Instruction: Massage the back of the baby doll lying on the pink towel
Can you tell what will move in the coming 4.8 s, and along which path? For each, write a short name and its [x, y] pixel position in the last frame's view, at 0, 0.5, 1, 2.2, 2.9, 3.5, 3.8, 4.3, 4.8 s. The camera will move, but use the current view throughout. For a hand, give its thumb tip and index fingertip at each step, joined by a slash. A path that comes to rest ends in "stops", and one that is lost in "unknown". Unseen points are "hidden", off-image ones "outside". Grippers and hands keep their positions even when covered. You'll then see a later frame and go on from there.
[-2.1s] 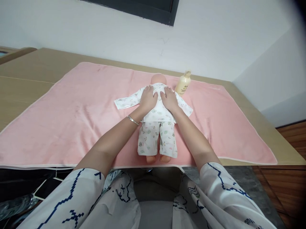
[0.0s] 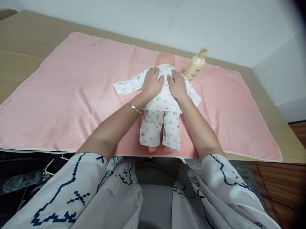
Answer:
left hand: [165, 75]/[162, 68] [165, 76]/[167, 75] [163, 75]/[163, 76] [162, 76]/[160, 68] [162, 78]/[161, 67] [161, 78]/[161, 71] [161, 79]/[162, 71] [170, 60]/[176, 64] [186, 37]/[194, 48]

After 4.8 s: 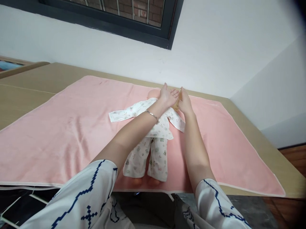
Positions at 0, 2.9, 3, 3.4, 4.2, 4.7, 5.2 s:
left hand: [167, 83]/[176, 88] [163, 133]/[169, 94] [161, 131]/[166, 94] [145, 122]/[159, 106] [161, 124]/[163, 102] [130, 81]/[136, 70] [143, 98]/[147, 99]
right hand: [178, 96]/[181, 86] [154, 155]/[145, 123] [154, 155]/[145, 123] [176, 173]/[159, 118] [159, 143]/[161, 108] [140, 118]/[134, 102] [150, 108]/[145, 103]

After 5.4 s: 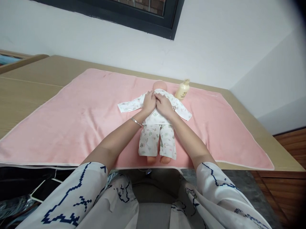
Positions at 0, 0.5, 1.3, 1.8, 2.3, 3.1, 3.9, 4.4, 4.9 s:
left hand: [153, 95]/[156, 92] [153, 97]/[156, 93] [156, 97]/[157, 93] [158, 96]/[158, 93] [158, 96]/[156, 97] [158, 93]/[154, 99] [159, 96]/[154, 98] [158, 96]/[155, 98] [158, 98]/[157, 94]
right hand: [158, 100]/[152, 94] [159, 100]/[158, 94] [162, 97]/[163, 92] [162, 99]/[163, 99] [163, 100]/[162, 97] [159, 100]/[160, 102] [163, 97]/[162, 94] [164, 97]/[162, 94] [164, 99]/[163, 101]

